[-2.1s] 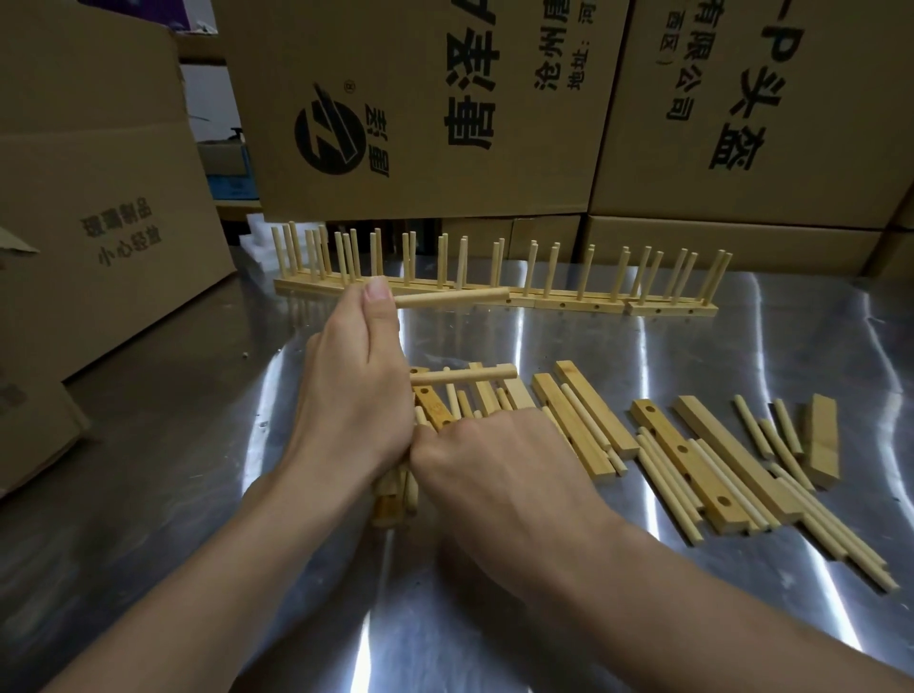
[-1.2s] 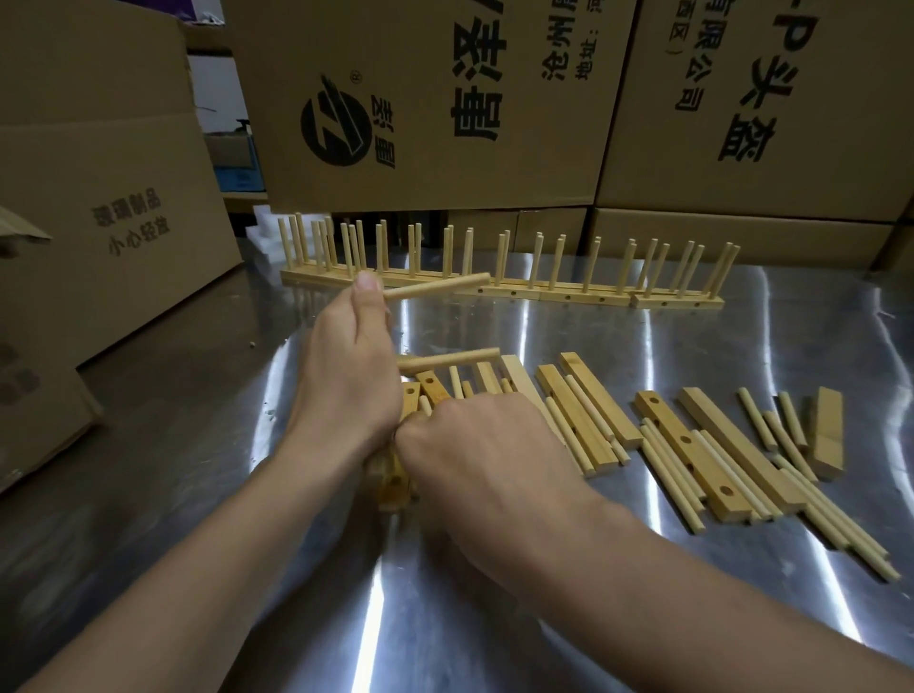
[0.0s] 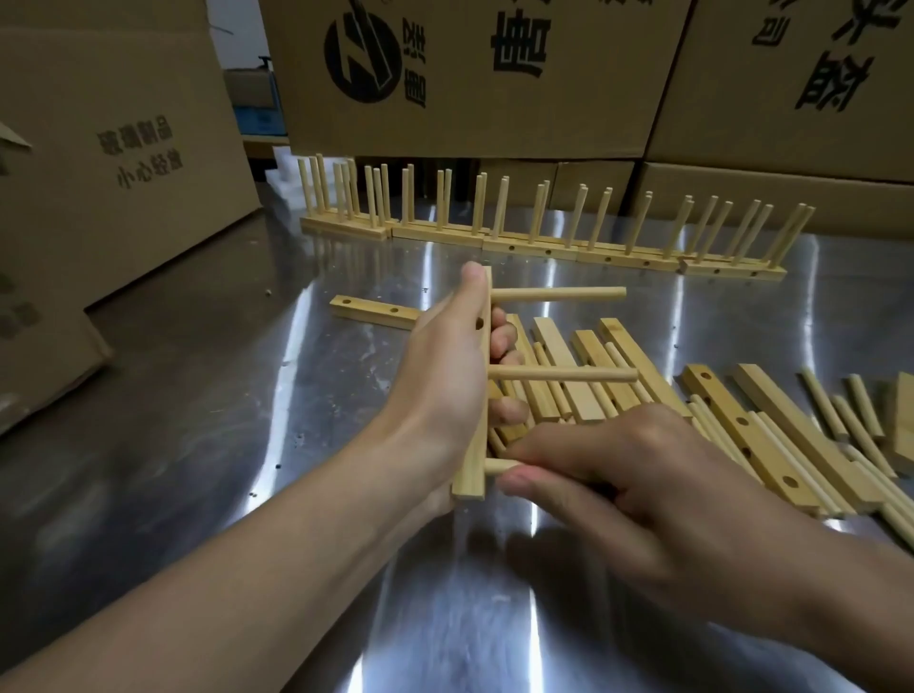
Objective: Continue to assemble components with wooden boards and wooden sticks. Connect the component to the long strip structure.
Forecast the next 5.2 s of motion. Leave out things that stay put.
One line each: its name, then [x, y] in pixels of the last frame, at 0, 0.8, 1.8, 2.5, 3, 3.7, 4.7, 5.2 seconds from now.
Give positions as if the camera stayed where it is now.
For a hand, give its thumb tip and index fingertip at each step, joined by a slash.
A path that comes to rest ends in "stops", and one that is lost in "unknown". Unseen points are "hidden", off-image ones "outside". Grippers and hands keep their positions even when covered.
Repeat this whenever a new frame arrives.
wooden board with three pegs: [478, 379] [504, 386] [494, 386] [521, 347] [486, 233] [432, 246] stops
left hand: [474, 259]/[506, 324] [486, 254]/[519, 328] [482, 240]/[529, 329] [461, 242]/[538, 289] [408, 270]/[428, 294] [415, 278]/[430, 303] [439, 314]/[416, 318] [442, 349]/[437, 332]
right hand: [508, 472]/[527, 505] [537, 498]/[587, 538] [658, 311]/[517, 366] [576, 400]/[559, 407] [523, 242]/[529, 244] [458, 246]/[471, 237] [486, 232]/[487, 276] [551, 289]/[561, 360]

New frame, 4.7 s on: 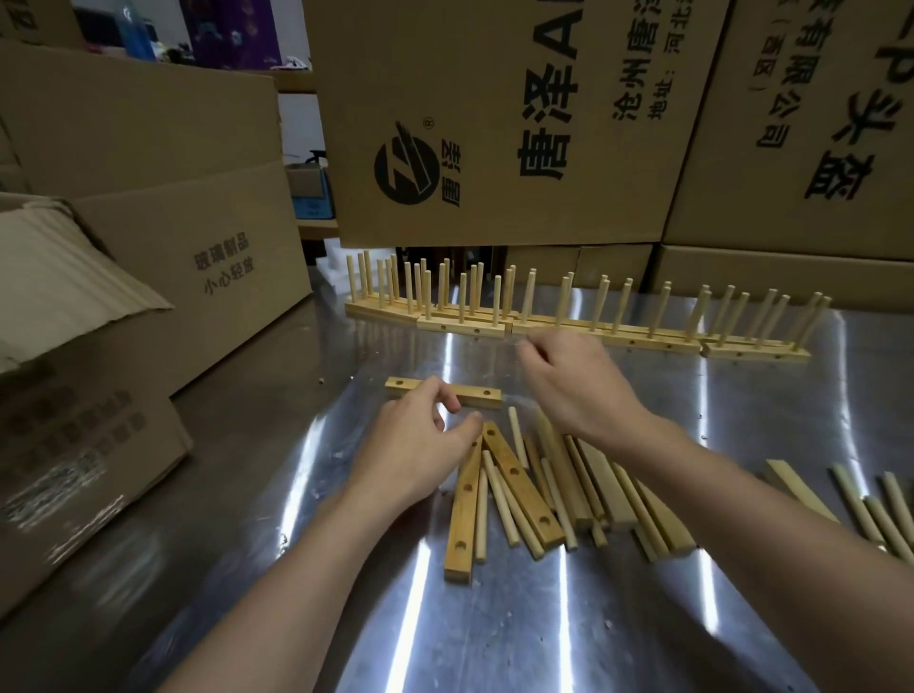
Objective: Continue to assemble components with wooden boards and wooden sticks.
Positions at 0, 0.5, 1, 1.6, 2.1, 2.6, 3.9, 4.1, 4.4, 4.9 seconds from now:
orange-toned drilled wooden board: [464, 507] [464, 507] [464, 507] [455, 500] [435, 489] [453, 428] [470, 462] [484, 476] [498, 466] [512, 481]
round wooden stick: [481, 514] [481, 514] [481, 514] [481, 514] [473, 531] [509, 442] [576, 426] [575, 421] [598, 404] [607, 451]
left hand: [478, 409]/[456, 412] [480, 442]/[475, 425] [483, 435]/[478, 433] [487, 441]/[481, 429] [460, 426]/[468, 424] [452, 385]/[452, 380] [529, 420]/[529, 412] [545, 431]/[551, 433] [525, 402]/[561, 413] [556, 427]/[572, 423]
right hand: [521, 338]/[521, 376] [583, 407]/[594, 470] [638, 415]/[644, 455] [535, 471]/[539, 455] [492, 556]/[465, 539] [512, 461]/[519, 454] [592, 454]/[600, 441] [601, 445]/[599, 428] [613, 431]/[586, 408] [592, 450]/[598, 458]

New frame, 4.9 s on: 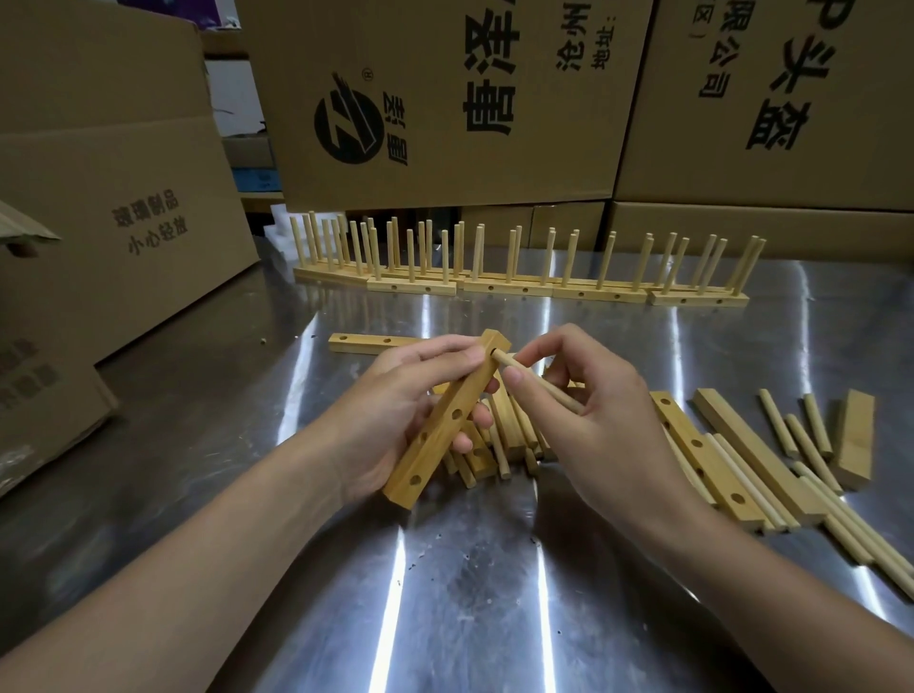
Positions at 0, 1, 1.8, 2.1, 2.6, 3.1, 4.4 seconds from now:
orange-toned drilled wooden board: [448, 417] [449, 401] [435, 396] [438, 399] [465, 378] [460, 379] [378, 382]
round wooden stick: [540, 383] [527, 364] [520, 361] [537, 369] [527, 358] [522, 361] [356, 290]
left hand: [480, 354]/[500, 353] [476, 354]/[496, 326] [455, 340]/[475, 328] [463, 346]/[481, 328] [486, 352]/[497, 312] [481, 350]/[496, 311] [376, 343]/[395, 320]
right hand: [511, 369]/[516, 376] [530, 351]/[521, 402] [532, 372]/[539, 369] [539, 372]/[530, 365] [534, 342]/[521, 385] [517, 353]/[508, 385] [434, 507]/[413, 479]

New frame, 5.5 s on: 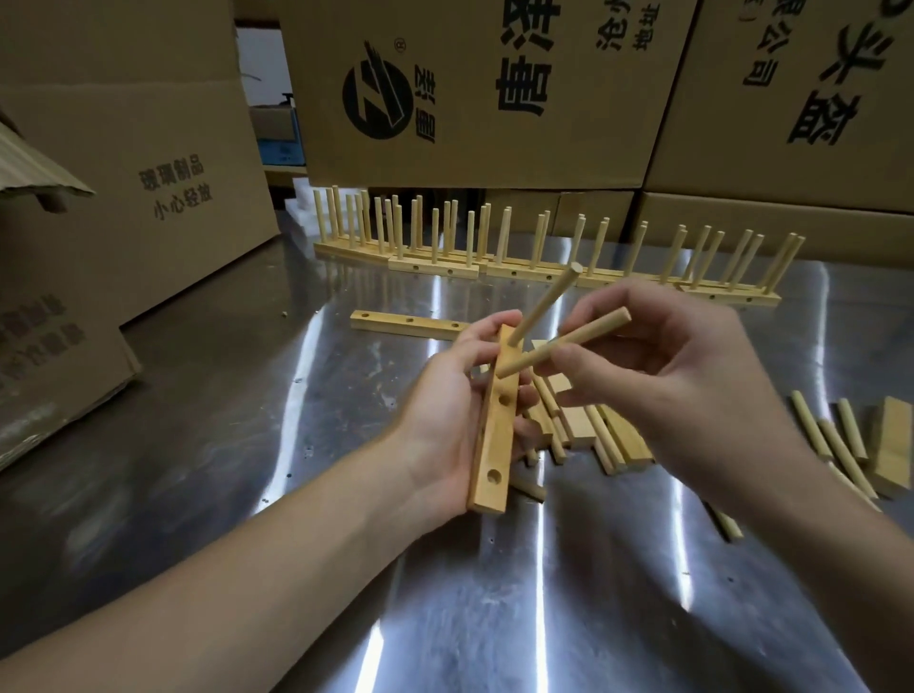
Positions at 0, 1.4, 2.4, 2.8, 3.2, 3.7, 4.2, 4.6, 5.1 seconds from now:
orange-toned drilled wooden board: [498, 414] [508, 432] [496, 422] [440, 378] [407, 360] [405, 362] [431, 376] [435, 380] [449, 387]
round wooden stick: [546, 303] [577, 333] [536, 310] [443, 267] [396, 255] [398, 263] [438, 271] [455, 281] [495, 293]
round wooden stick: [563, 342] [579, 413] [558, 390] [466, 327] [422, 303] [420, 304] [459, 319] [475, 331] [509, 362]
round wooden stick: [523, 486] [523, 486] [523, 486] [523, 486] [523, 486] [495, 475] [526, 394] [516, 417] [527, 437]
left hand: [503, 347]/[537, 316] [496, 334]/[550, 360] [474, 333]/[529, 349] [414, 314]/[450, 313] [382, 308]/[412, 300] [382, 313]/[412, 303] [408, 317]/[440, 318] [412, 316]/[449, 320] [434, 310]/[476, 323]
right hand: [555, 359]/[569, 345] [517, 416]/[536, 451] [565, 335]/[549, 347] [701, 264]/[553, 292] [499, 428]/[497, 422] [506, 488]/[499, 475] [519, 412]/[527, 393] [503, 430]/[497, 422] [489, 464]/[486, 450]

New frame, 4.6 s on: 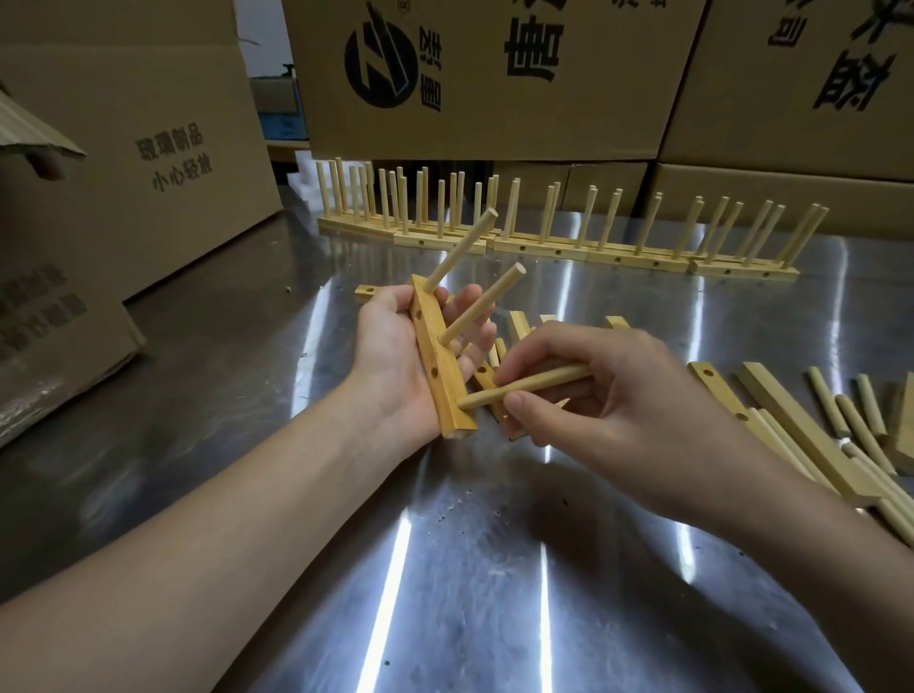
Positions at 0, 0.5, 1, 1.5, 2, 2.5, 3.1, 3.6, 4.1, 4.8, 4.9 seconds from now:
orange-toned drilled wooden board: [441, 353] [454, 361] [444, 350] [442, 345] [452, 343] [534, 250] [546, 267] [535, 258] [533, 257] [540, 245] [542, 242]
round wooden stick: [461, 250] [507, 261] [510, 252] [502, 240] [463, 236] [491, 179] [509, 221] [501, 207] [499, 209] hidden hidden
round wooden stick: [483, 303] [515, 335] [512, 339] [513, 327] [500, 305] [550, 203] [552, 234] [539, 224] [541, 223] hidden hidden
round wooden stick: [526, 386] [537, 406] [538, 404] [540, 396] [541, 357] [605, 202] [590, 227] [579, 221] stops
pale drilled wooden board: [393, 296] [393, 296] [393, 296] [393, 296] [393, 296] [393, 296] [393, 296] [393, 296] [393, 296] [409, 216] [403, 230]
left hand: [417, 287]/[456, 291] [440, 281]/[483, 294] [422, 264]/[483, 283] [414, 260]/[465, 278] [415, 290]/[454, 297] [404, 260]/[444, 266] [415, 264]/[465, 285] [419, 263]/[471, 286] [423, 260]/[475, 284] [392, 277]/[404, 275] [387, 260]/[411, 261]
right hand: [511, 402]/[505, 393] [497, 435]/[494, 422] [487, 392]/[516, 456] [487, 384]/[504, 413] [456, 410]/[485, 398] [582, 256]/[579, 251] [579, 268]/[586, 258] [568, 260]/[578, 250] [581, 258]/[592, 244] [425, 234]/[436, 242] [426, 253]/[431, 263]

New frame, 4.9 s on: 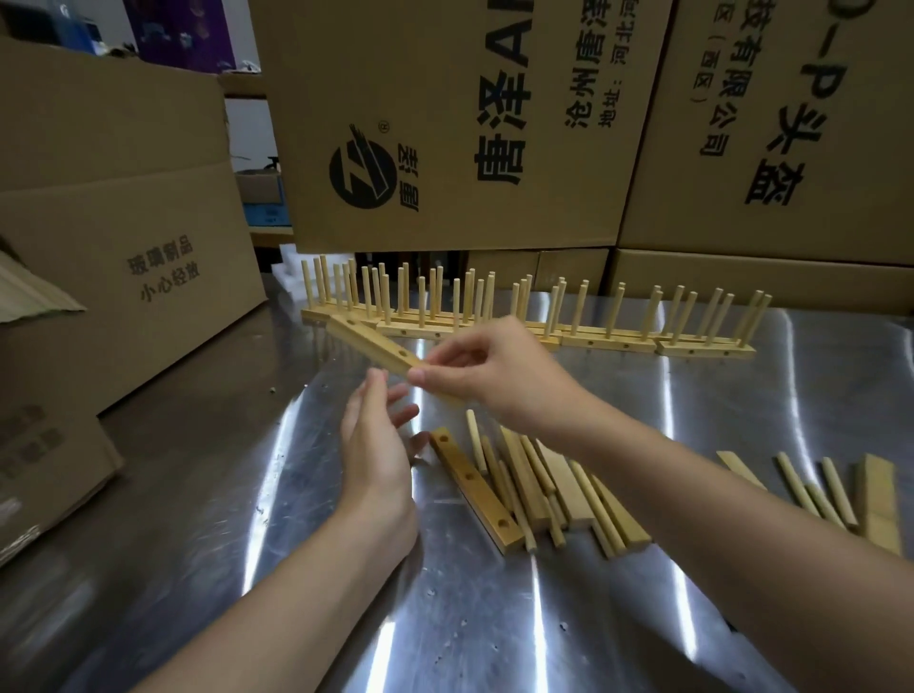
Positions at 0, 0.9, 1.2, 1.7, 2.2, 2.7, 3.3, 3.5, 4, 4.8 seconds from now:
pale drilled wooden board: [391, 354] [416, 412] [412, 414] [439, 428] [477, 447] [481, 443] [515, 463] [519, 459] [540, 455] [529, 450]
round wooden stick: [476, 442] [473, 440] [485, 348] [539, 412] [581, 446] [547, 417] [590, 427] [604, 435] [599, 420] [588, 420]
left hand: [374, 371]/[397, 367] [394, 369]/[444, 389] [390, 369]/[438, 391] [478, 388]/[477, 389] [528, 420]/[525, 418] [539, 432]/[533, 406] [517, 396]/[519, 485] [519, 401]/[567, 430] [533, 413]/[549, 346] [522, 411]/[537, 352]
right hand: [412, 370]/[418, 376] [459, 414]/[472, 399] [518, 321]/[504, 332] [557, 430]/[561, 401] [550, 440]/[545, 429] [552, 436]/[531, 416] [571, 425]/[574, 416] [573, 420]/[575, 411] [586, 416]/[573, 431] [574, 422]/[578, 441]

